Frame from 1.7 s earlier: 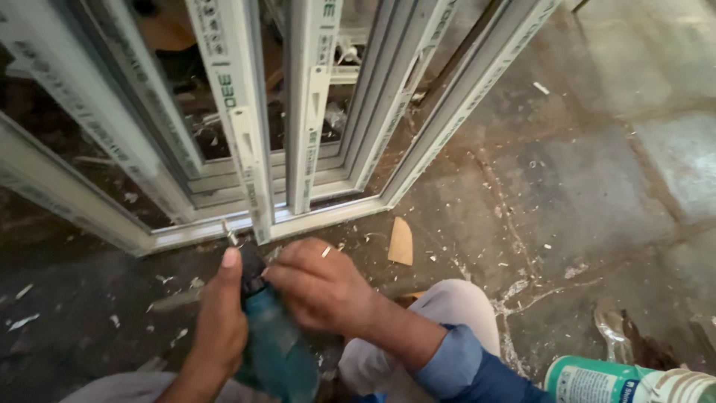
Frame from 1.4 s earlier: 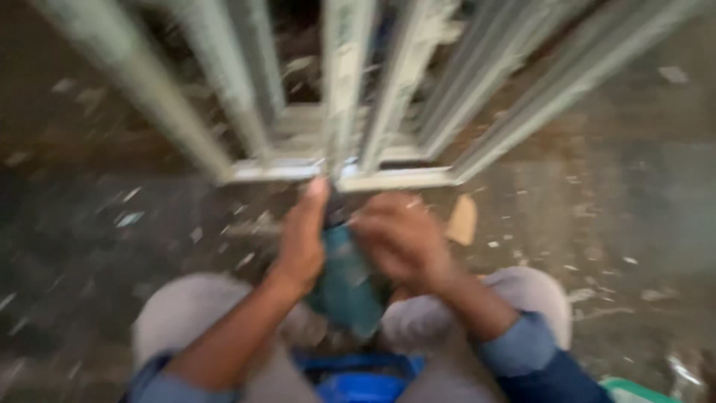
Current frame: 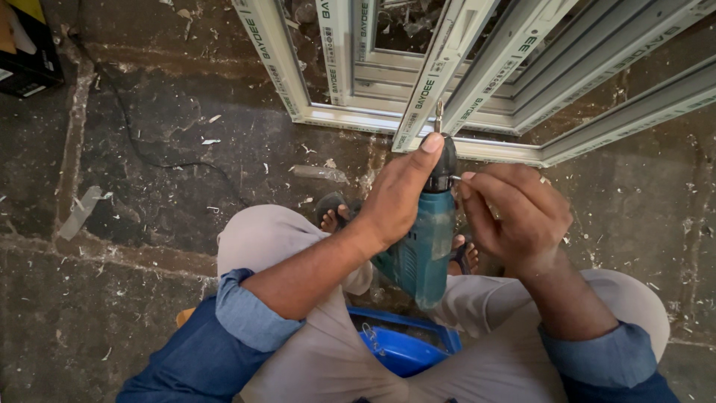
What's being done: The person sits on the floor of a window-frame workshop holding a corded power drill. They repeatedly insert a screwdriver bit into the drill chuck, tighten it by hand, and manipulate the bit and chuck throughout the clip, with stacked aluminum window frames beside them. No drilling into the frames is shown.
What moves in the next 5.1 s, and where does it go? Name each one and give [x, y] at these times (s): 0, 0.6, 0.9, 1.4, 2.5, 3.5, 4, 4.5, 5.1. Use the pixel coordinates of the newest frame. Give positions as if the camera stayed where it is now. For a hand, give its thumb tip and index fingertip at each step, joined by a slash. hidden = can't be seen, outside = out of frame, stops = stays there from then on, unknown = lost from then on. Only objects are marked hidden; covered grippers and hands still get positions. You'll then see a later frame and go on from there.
left hand: [428, 142]/[444, 173] [431, 147]/[450, 180] [434, 149]/[451, 180] [432, 141]/[455, 186] [427, 143]/[445, 173] [435, 149]/[448, 180] [440, 149]/[439, 183] [441, 150]/[446, 182] [439, 151]/[444, 178]
right hand: [461, 179]/[471, 177] [464, 181]/[467, 181] [463, 185]/[465, 183] [476, 181]/[484, 176] [462, 190]/[465, 184] [468, 189]/[469, 180] [467, 185]/[468, 182] [466, 186]/[468, 181] [465, 191]/[463, 187]

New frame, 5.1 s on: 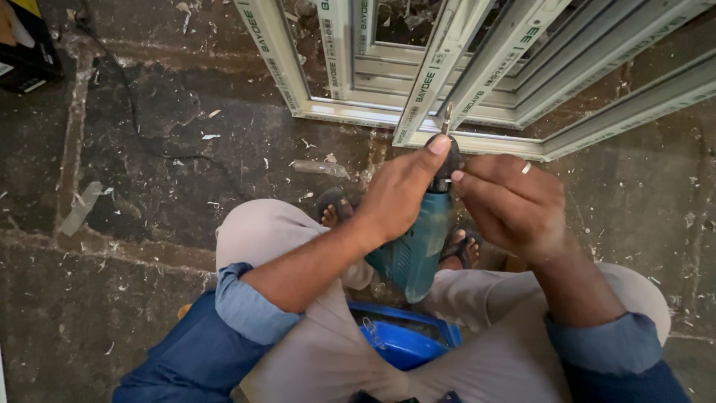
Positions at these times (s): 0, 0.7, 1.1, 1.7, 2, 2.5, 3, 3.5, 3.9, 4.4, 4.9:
small silver screw: [450, 180] [459, 177] [457, 174] [469, 164] [470, 166] [470, 171] [455, 173] hidden hidden hidden [454, 172]
left hand: [438, 144]/[444, 172] [434, 139]/[444, 166] [433, 136]/[443, 171] [421, 127]/[438, 156] [422, 126]/[443, 152] [422, 129]/[440, 149] [429, 132]/[445, 155] [426, 132]/[449, 157] [418, 138]/[440, 143] [426, 138]/[440, 136] [425, 131]/[445, 160]
right hand: [465, 184]/[463, 180] [470, 177]/[471, 174] [469, 175]/[468, 173] [473, 168]/[475, 150] [467, 186]/[464, 183] [479, 174]/[482, 168] [461, 174]/[467, 167] [463, 176]/[457, 173] [457, 183]/[461, 183] [478, 168]/[483, 159] [458, 174]/[468, 168]

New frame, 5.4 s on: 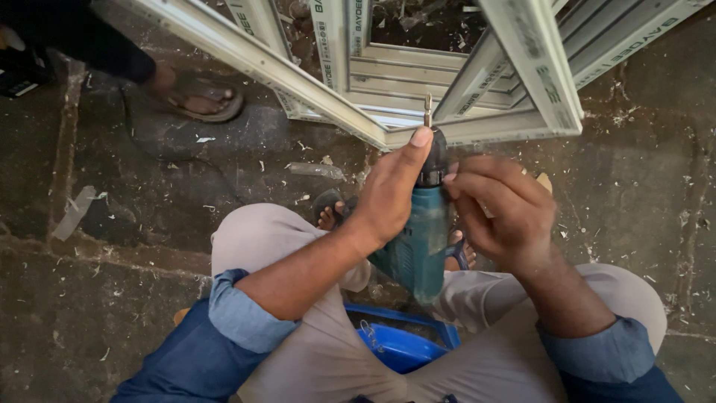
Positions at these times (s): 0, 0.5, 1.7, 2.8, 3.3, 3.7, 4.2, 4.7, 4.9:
small silver screw: hidden hidden [454, 173] [478, 164] [492, 154] [504, 146] [524, 138] [506, 161] [476, 173]
left hand: [415, 138]/[435, 159] [413, 140]/[431, 153] [424, 145]/[437, 155] [421, 138]/[439, 160] [416, 136]/[435, 148] [411, 135]/[428, 146] [410, 129]/[437, 150] [412, 133]/[436, 155] [416, 135]/[430, 152]
right hand: [457, 184]/[453, 177] [458, 185]/[457, 180] [461, 178]/[465, 172] [481, 172]/[486, 160] [476, 183]/[461, 168] [502, 152]/[512, 144] [539, 136]/[536, 128] [519, 162]/[528, 160] [481, 182]/[497, 171]

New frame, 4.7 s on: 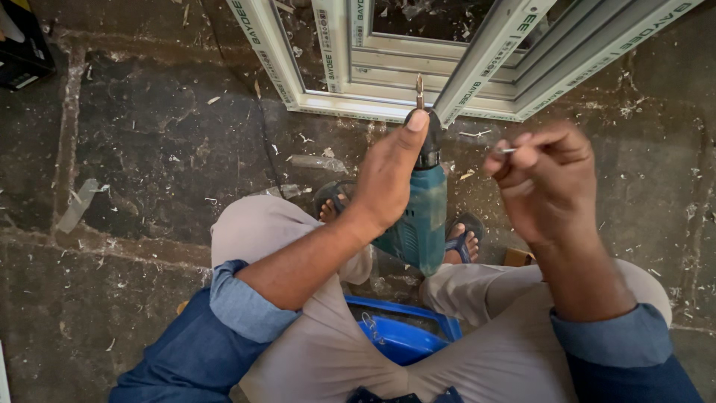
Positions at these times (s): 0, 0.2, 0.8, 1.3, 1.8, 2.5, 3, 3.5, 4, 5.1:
teal corded power drill: [423, 209] [425, 212] [425, 219] stops
small silver screw: [509, 150] [478, 162] [452, 163] hidden hidden hidden hidden hidden hidden [450, 164]
right hand: [523, 151]/[532, 149] [483, 172]/[499, 160] [455, 170]/[463, 158] [454, 171]/[456, 164] [459, 178]/[454, 176] [456, 169]/[465, 161] [457, 175]/[458, 168] [460, 190]/[455, 180] [508, 156]/[505, 145] [460, 166]/[462, 158]

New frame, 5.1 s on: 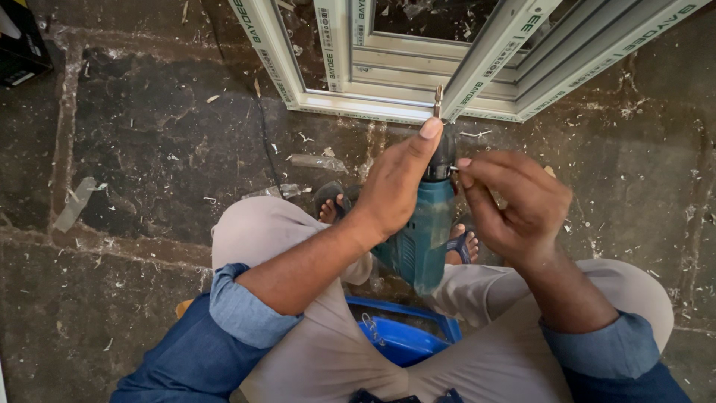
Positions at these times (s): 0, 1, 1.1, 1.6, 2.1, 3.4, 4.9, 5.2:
left hand: [426, 129]/[446, 148] [428, 128]/[444, 146] [429, 128]/[444, 146] [421, 128]/[438, 135] [419, 125]/[436, 151] [419, 126]/[438, 140] [418, 132]/[434, 149] [424, 129]/[443, 150]
right hand: [465, 170]/[467, 162] [468, 169]/[465, 160] [470, 171]/[464, 158] [469, 175]/[458, 158] [461, 181]/[449, 161] [460, 173]/[465, 165] [457, 186]/[460, 183] [469, 180]/[472, 174]

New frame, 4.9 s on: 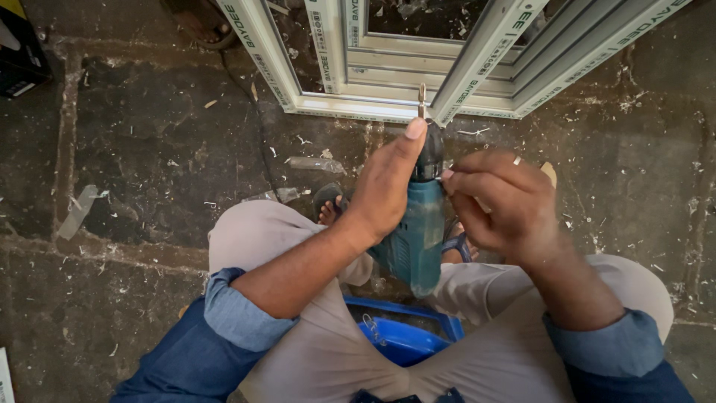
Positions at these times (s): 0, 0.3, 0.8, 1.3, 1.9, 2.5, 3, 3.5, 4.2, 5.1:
left hand: [409, 132]/[427, 148] [414, 129]/[436, 149] [413, 130]/[431, 159] [416, 130]/[437, 157] [416, 128]/[436, 156] [420, 130]/[442, 152] [417, 130]/[441, 154] [413, 128]/[438, 161] [415, 124]/[442, 158] [417, 129]/[434, 155]

